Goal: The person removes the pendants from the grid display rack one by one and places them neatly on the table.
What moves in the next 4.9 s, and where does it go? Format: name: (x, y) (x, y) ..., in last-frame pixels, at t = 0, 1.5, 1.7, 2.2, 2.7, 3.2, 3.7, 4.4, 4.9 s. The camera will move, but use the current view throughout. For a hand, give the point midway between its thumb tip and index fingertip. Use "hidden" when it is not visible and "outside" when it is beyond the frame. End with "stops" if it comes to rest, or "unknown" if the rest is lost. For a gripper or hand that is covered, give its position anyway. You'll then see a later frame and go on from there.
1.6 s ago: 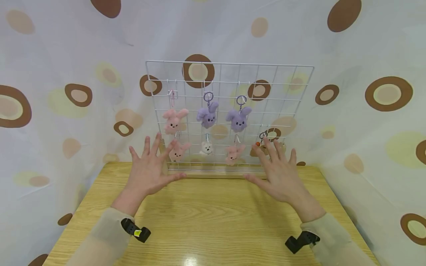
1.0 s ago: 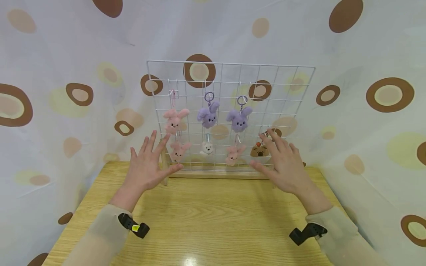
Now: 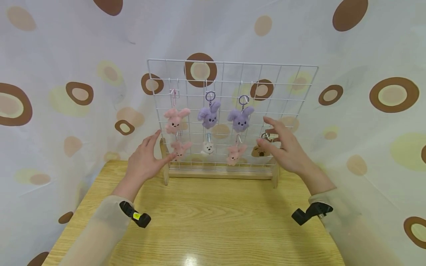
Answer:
right hand: (264, 128) (259, 114) (260, 113) (257, 111) (253, 109) (251, 109) (250, 107) (251, 104) (251, 104)

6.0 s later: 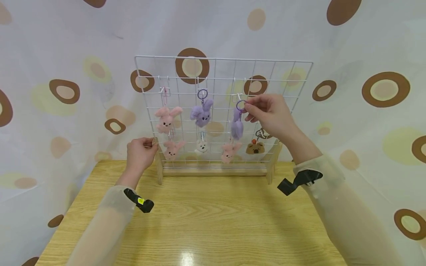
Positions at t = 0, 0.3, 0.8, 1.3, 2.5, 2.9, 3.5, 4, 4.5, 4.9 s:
purple plush bunny keychain: (237, 126) (242, 131) (249, 150) (256, 165) (262, 189) (265, 195) (263, 198) (262, 194) stops
right hand: (249, 108) (252, 114) (258, 133) (266, 148) (273, 176) (275, 182) (275, 186) (270, 179) (269, 177) (268, 176)

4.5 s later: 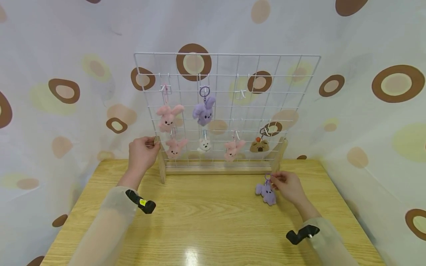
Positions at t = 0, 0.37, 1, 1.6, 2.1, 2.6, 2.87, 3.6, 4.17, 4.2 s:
right hand: (273, 175) (272, 174) (272, 175) (268, 170) (260, 163) (252, 152) (245, 146) (235, 131) (229, 118) (228, 117)

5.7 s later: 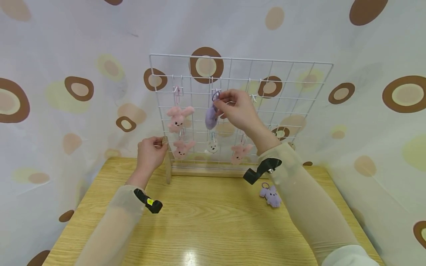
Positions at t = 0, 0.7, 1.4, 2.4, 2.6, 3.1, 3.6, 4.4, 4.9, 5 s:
purple plush bunny keychain: (212, 116) (213, 117) (217, 124) (226, 138) (228, 144) (235, 161) (243, 177) (247, 194) (249, 202) (250, 204)
right hand: (221, 102) (224, 99) (227, 104) (236, 119) (239, 127) (246, 146) (254, 163) (257, 180) (259, 190) (260, 192)

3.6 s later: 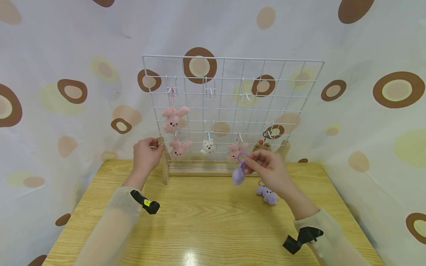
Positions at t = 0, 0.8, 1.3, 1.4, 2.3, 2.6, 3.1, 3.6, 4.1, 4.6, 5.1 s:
purple plush bunny keychain: (239, 175) (243, 192) (246, 200) (246, 202) (243, 205) (243, 200) (244, 197) stops
right hand: (249, 161) (253, 178) (255, 188) (256, 189) (250, 192) (250, 185) (253, 181) (251, 179) (251, 178) (247, 173) (237, 165)

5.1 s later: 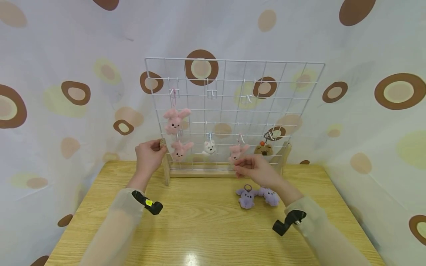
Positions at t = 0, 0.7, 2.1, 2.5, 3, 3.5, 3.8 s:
right hand: (238, 166) (226, 146) (197, 121) (190, 117) (184, 109) (182, 106) (179, 107)

